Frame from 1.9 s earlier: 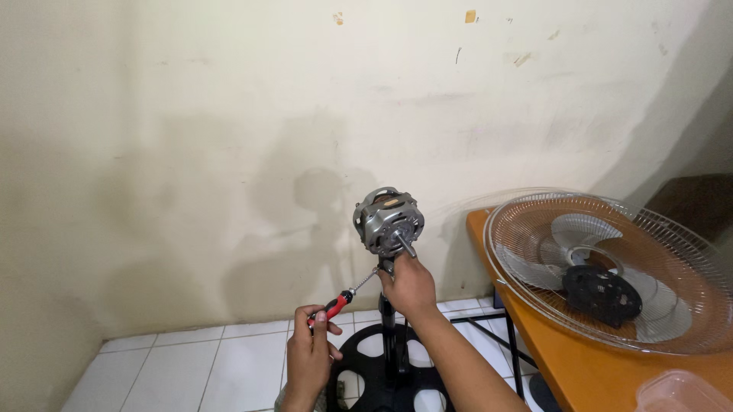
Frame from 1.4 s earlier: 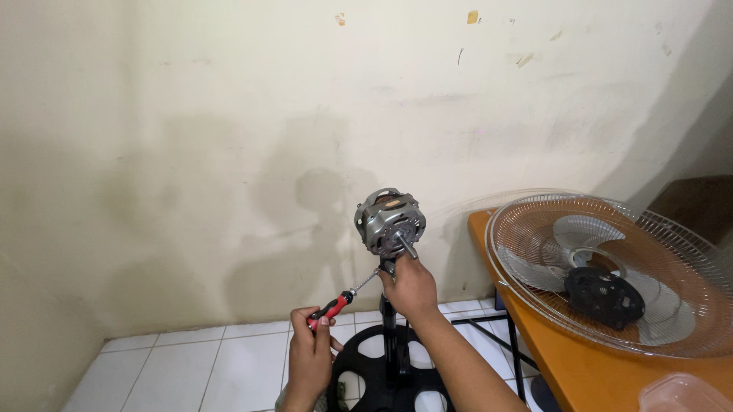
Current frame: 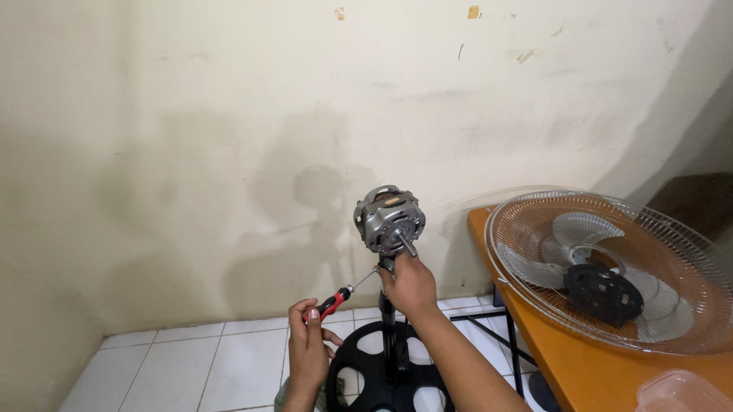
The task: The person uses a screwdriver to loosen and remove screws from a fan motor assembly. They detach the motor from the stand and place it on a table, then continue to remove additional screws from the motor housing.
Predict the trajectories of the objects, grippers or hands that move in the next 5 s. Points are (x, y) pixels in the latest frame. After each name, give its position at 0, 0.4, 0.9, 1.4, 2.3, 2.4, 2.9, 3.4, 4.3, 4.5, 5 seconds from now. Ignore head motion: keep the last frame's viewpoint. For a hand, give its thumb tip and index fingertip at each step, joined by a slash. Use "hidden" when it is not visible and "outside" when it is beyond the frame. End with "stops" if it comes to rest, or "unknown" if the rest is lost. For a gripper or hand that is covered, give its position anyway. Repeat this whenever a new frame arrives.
right hand: (380, 270)/(393, 259) (380, 272)/(393, 261) (380, 272)/(394, 258) (382, 272)/(395, 262) (381, 275)/(397, 261) (381, 274)/(397, 258) (387, 278)/(380, 263) (376, 280)/(372, 262) (378, 271)/(373, 264) (377, 274)/(370, 263) (392, 275)/(413, 269)

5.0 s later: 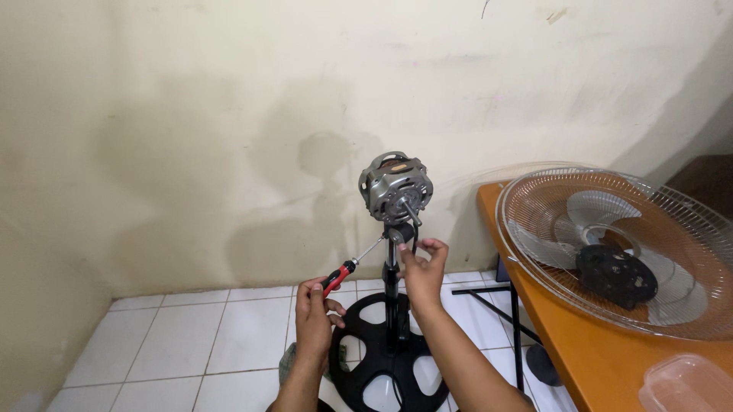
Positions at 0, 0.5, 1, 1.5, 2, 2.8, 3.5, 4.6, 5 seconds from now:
right hand: (403, 246)/(424, 240) (390, 244)/(377, 241) (391, 240)/(384, 240) (388, 241)/(382, 240) (385, 241)/(394, 228) (383, 258)/(381, 228) (385, 253)/(378, 236) stops

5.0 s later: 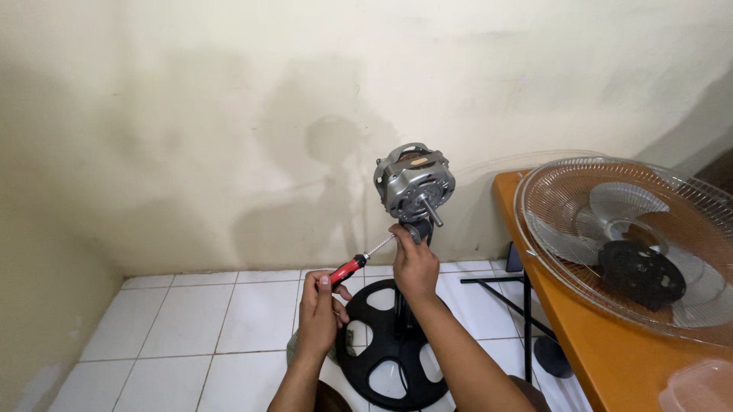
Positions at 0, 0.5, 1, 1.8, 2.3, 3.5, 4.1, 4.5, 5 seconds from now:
left hand: (324, 276)/(336, 277) (323, 278)/(329, 269) (322, 270)/(335, 273) (322, 268)/(332, 267) (319, 276)/(327, 269) stops

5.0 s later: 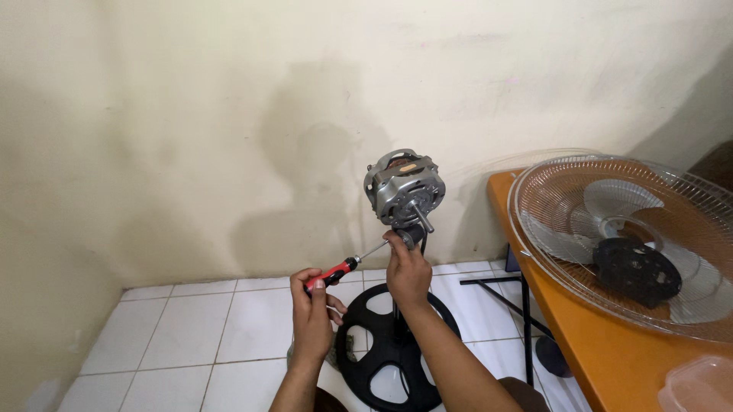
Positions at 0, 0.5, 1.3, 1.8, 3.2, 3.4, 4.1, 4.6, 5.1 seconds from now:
left hand: (317, 279)/(321, 271) (312, 277)/(326, 279) (313, 277)/(324, 278) (314, 277)/(325, 278) (327, 289)/(330, 282) (330, 292)/(328, 286) (328, 292)/(327, 283) (327, 287)/(331, 277) (327, 289)/(325, 275)
right hand: (394, 246)/(387, 235) (391, 246)/(386, 235) (385, 262)/(387, 245) (398, 241)/(393, 237) (390, 236)/(388, 233) (390, 234)/(387, 233) (383, 232)/(385, 233) stops

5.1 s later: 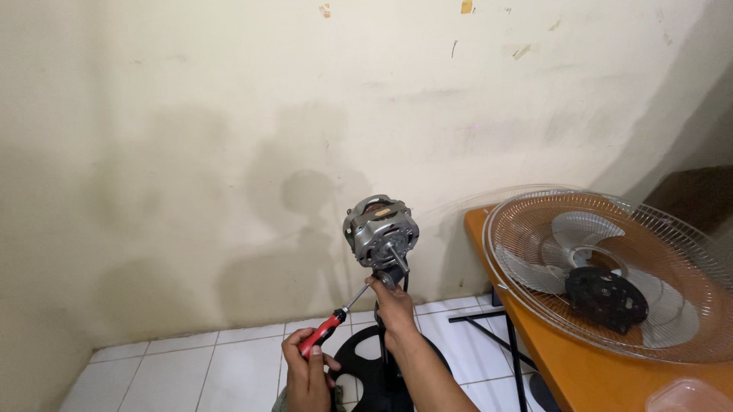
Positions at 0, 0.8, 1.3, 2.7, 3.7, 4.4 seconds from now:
left hand: (311, 345)/(309, 330) (313, 348)/(315, 337) (312, 347)/(319, 337) (323, 354)/(319, 347) (318, 356)/(322, 344) (312, 357)/(316, 342)

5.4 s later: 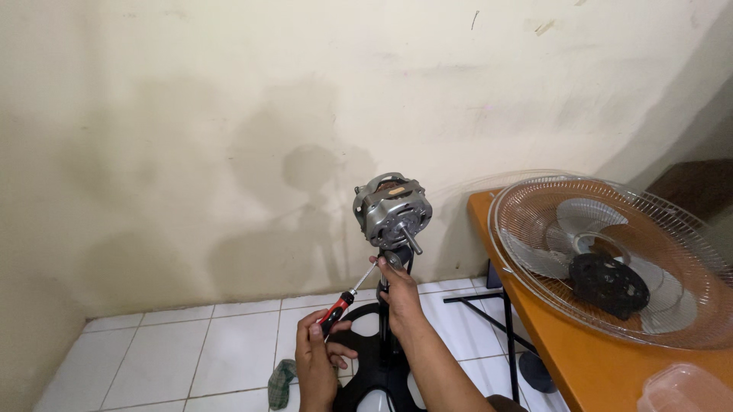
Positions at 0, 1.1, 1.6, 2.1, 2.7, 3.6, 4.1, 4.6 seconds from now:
red and black screwdriver: (342, 303) (344, 302) (344, 304) (343, 305) (342, 306) (351, 318) (432, 340) outside
small metal screw: hidden hidden hidden hidden hidden (391, 278) (488, 304) (660, 402)
left hand: (313, 323)/(326, 312) (323, 325)/(327, 314) (329, 327)/(327, 317) (320, 323)/(331, 324) (324, 329)/(325, 318) (331, 341)/(333, 328) (401, 362)/(404, 347) outside/(550, 408)
right hand: (382, 259)/(374, 257) (382, 260)/(377, 260) (382, 262)/(375, 261) (379, 260)/(376, 262) (380, 262)/(372, 263) (396, 274)/(387, 276) (498, 306)/(481, 303) (675, 407)/(649, 398)

